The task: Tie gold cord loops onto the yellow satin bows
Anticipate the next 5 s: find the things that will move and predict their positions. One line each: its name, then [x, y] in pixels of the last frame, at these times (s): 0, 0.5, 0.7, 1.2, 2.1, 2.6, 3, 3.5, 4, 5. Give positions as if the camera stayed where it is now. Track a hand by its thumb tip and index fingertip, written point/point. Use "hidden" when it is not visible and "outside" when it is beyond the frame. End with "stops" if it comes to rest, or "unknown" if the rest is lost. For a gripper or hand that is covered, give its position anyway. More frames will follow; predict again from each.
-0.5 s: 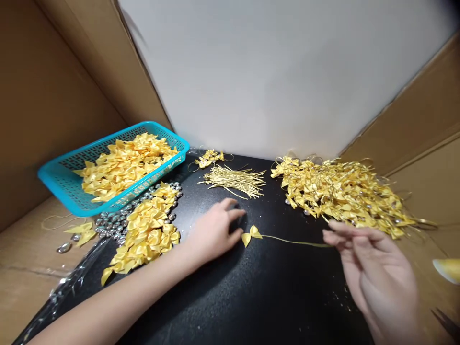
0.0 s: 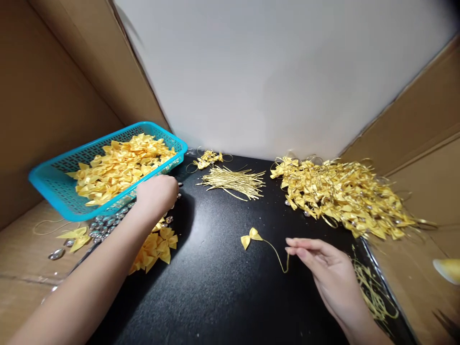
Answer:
yellow satin bow: [250, 237] [250, 237] [250, 237] [250, 237] [250, 237] [250, 237] [250, 237] [250, 237] [250, 237] [260, 257]
needle with gold thread: [280, 260] [279, 259] [279, 260] [279, 262] [271, 246] [272, 246] [272, 246] [272, 246] [272, 245] [243, 217]
small silver bead: hidden hidden [193, 191] [204, 188] [235, 229] [262, 251] [263, 255] [262, 257] [265, 258] [266, 254]
left hand: [177, 197]/[174, 201] [185, 196]/[182, 197] [189, 194]/[185, 196] [183, 188]/[190, 182] [234, 227]/[236, 229] [267, 261]/[266, 254] [268, 268]/[266, 258] [269, 268]/[267, 261] [268, 262]/[273, 260] [216, 185]/[211, 182]
right hand: [295, 249]/[293, 244] [288, 249]/[286, 249] [283, 253]/[283, 254] [278, 254]/[277, 256] [269, 264]/[269, 267] [267, 266]/[265, 269] [266, 268]/[264, 272] [266, 267]/[264, 273] [262, 267]/[268, 267] [265, 257]/[264, 255]

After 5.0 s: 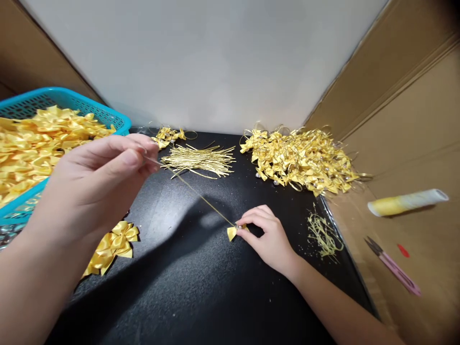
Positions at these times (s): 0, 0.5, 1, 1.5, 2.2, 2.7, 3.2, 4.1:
yellow satin bow: [234, 231] [235, 229] [236, 228] [237, 227] [240, 224] [234, 212] stops
needle with gold thread: [195, 193] [214, 212] [229, 227] [262, 222] [264, 240] [236, 220] stops
left hand: [145, 156]/[143, 155] [241, 254]/[245, 261] [240, 229]/[244, 235] [234, 232]/[229, 225] [236, 224]/[236, 228] [231, 214]/[228, 218] [231, 216]/[229, 219] [230, 218]/[229, 220]
right hand: [237, 230]/[236, 229] [235, 260]/[233, 255] [250, 235]/[244, 249] [320, 209]/[310, 220] [279, 231]/[287, 254] [240, 219]/[255, 234] stops

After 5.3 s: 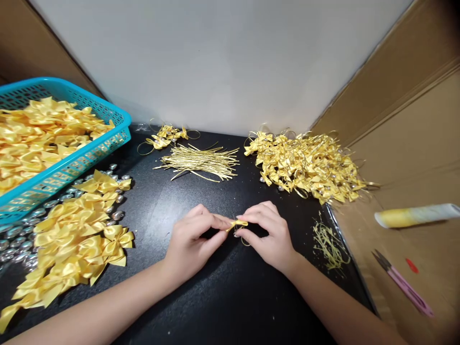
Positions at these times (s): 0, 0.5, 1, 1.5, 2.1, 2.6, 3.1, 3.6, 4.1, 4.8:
yellow satin bow: [237, 224] [236, 227] [238, 222] [237, 227] [229, 222] [236, 229] [237, 229] [236, 233] [237, 234] [240, 239]
needle with gold thread: [244, 241] [245, 243] [285, 198] [272, 196] [263, 196] [265, 201] [263, 200] [264, 202] stops
small silver bead: [236, 233] [236, 234] [237, 225] [234, 225] [234, 229] [235, 232] [234, 230] [235, 236] [236, 237] [240, 242]
left hand: [227, 230]/[230, 234] [231, 228]/[233, 232] [231, 222]/[232, 226] [236, 221]/[233, 225] [234, 218]/[236, 215] [240, 235]/[238, 227] [237, 234]/[239, 225] [243, 245]/[242, 227] [243, 245]/[243, 230] [241, 238]/[243, 233]
right hand: [238, 228]/[238, 222] [240, 221]/[237, 228] [354, 159]/[355, 163] [326, 156]/[331, 164] [300, 163]/[305, 171] [302, 165]/[307, 170] [298, 168]/[304, 170] stops

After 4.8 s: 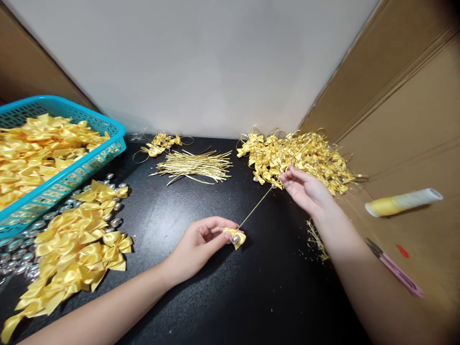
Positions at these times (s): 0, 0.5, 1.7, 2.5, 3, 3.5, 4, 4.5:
yellow satin bow: [235, 237] [232, 237] [230, 240] [225, 236] [242, 272] [237, 276] [236, 273] [236, 273]
needle with gold thread: [259, 203] [259, 203] [259, 202] [243, 204] [238, 216] [237, 217] [233, 225] [233, 225]
small silver bead: [235, 240] [232, 241] [225, 240] hidden hidden hidden [239, 274] [239, 274]
left hand: [236, 235]/[238, 231] [239, 251]/[235, 235] [237, 245]/[234, 237] [218, 242]/[224, 247] [232, 278]/[231, 282] [240, 295]/[238, 277] [169, 182]/[168, 190] [200, 209]/[196, 219]
right hand: [287, 166]/[292, 166] [286, 165]/[291, 166] [286, 165]/[293, 166] [264, 168]/[268, 171] [243, 174]/[239, 177] [240, 176]/[239, 177] [245, 193]/[242, 195] [225, 213]/[224, 204]

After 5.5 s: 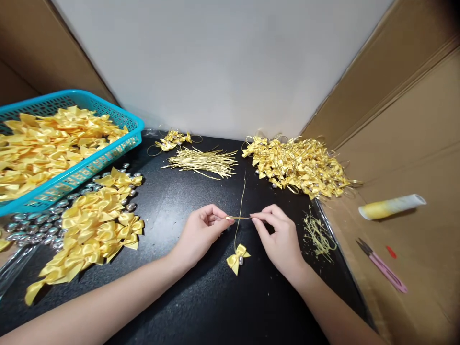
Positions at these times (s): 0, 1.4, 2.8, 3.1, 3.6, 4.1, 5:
short gold cord: [243, 218] [242, 247] stops
left hand: [236, 219]/[226, 223] [243, 238]/[235, 242] [240, 237]/[235, 232] [240, 237]/[236, 234] [239, 234]/[237, 233] [239, 238]/[243, 236] [238, 234]/[240, 238]
right hand: [255, 219]/[247, 219] [246, 231]/[254, 233] [248, 237]/[246, 240] [247, 236]/[241, 245] [247, 234]/[239, 241] [245, 233]/[241, 246] [247, 235]/[244, 237]

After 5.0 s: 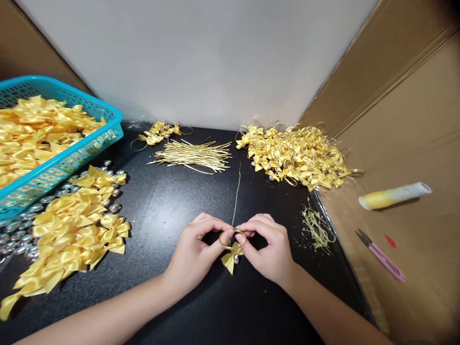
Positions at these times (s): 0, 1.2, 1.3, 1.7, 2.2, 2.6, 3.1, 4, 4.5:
yellow satin bow: [232, 256] [232, 251] [232, 251] [239, 236] [241, 231] [241, 230] [240, 232] [226, 202] [220, 195]
needle with gold thread: [236, 197] [236, 197] [236, 197] [236, 197] [236, 197] [236, 197] [236, 197] [259, 215] [261, 223]
small silver bead: [236, 259] [237, 255] [237, 255] [242, 240] hidden hidden hidden hidden hidden
short gold cord: [232, 247] [238, 265] [238, 262] [242, 246] [245, 248] [243, 247] [238, 234] [218, 192] [208, 188]
left hand: [232, 232]/[234, 236] [230, 257]/[226, 259] [232, 257]/[228, 257] [239, 239]/[229, 255] [242, 238]/[232, 248] [243, 232]/[231, 247] [238, 235]/[231, 249] [218, 205]/[216, 217] [218, 198]/[214, 206]
right hand: [241, 233]/[238, 235] [239, 250]/[243, 256] [237, 249]/[241, 255] [244, 234]/[247, 242] [249, 231]/[250, 239] [247, 230]/[249, 239] [243, 232]/[236, 233] [303, 228]/[298, 238] [331, 234]/[329, 244]

